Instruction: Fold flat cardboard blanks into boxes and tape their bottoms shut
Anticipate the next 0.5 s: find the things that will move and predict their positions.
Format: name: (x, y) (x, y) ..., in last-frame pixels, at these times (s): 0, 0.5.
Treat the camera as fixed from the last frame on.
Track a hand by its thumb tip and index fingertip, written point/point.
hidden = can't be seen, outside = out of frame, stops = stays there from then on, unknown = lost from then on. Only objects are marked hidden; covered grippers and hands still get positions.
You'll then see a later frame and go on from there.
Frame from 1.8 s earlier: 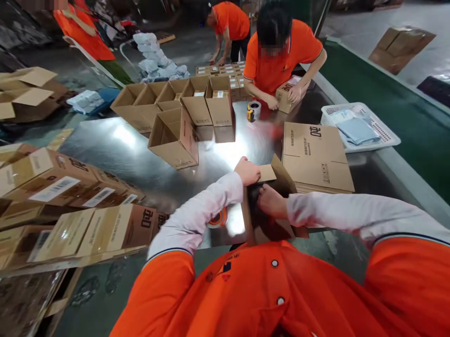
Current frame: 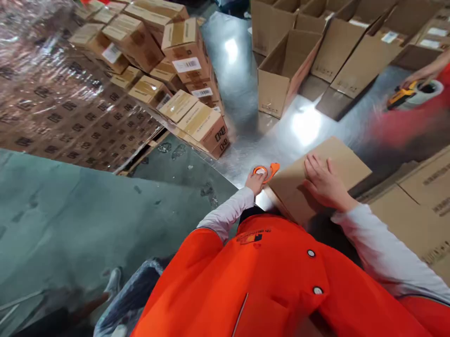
brown cardboard box: (318, 180) (309, 176)
orange tape dispenser: (264, 173) (249, 153)
left hand: (267, 184)/(269, 173) (249, 158)/(245, 147)
right hand: (304, 180)/(303, 160) (303, 165)/(295, 156)

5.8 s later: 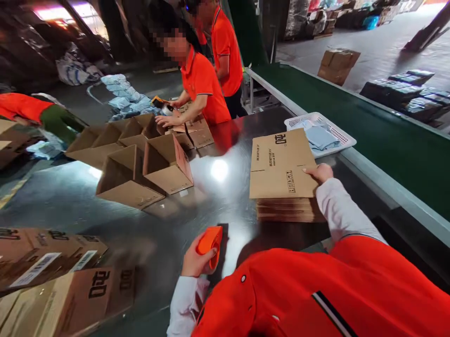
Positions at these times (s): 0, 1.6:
brown cardboard box: (283, 165) (202, 225)
orange tape dispenser: (210, 247) (150, 229)
left hand: (212, 244)/(206, 230) (171, 233)/(177, 224)
right hand: (301, 169)/(313, 170) (200, 213)/(214, 196)

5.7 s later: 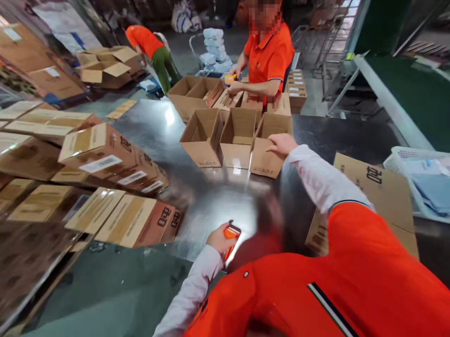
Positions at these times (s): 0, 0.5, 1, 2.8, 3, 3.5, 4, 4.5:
brown cardboard box: (373, 197) (377, 204) (382, 211) (264, 251) (263, 250) (261, 239) (273, 239) (266, 234)
orange tape dispenser: (230, 240) (231, 237) (252, 230) (215, 212) (211, 215) (212, 208) (229, 212) (227, 211)
left hand: (233, 241)/(229, 225) (236, 237)/(232, 224) (262, 235)/(258, 216) (239, 228)/(235, 221) (240, 222)/(233, 208) (236, 213)/(231, 214) (253, 232)/(245, 226) (238, 228)/(232, 202)

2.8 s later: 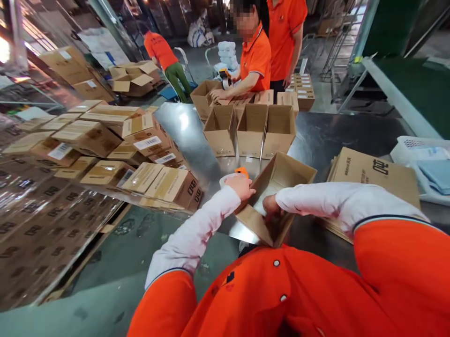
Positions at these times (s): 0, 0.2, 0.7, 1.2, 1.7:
orange tape dispenser: (235, 179) (231, 181) (232, 176) (245, 181) (245, 175)
left hand: (254, 191)/(250, 188) (255, 185)/(249, 178) (252, 179)/(246, 184) (266, 195)/(258, 194) (254, 188)/(249, 170)

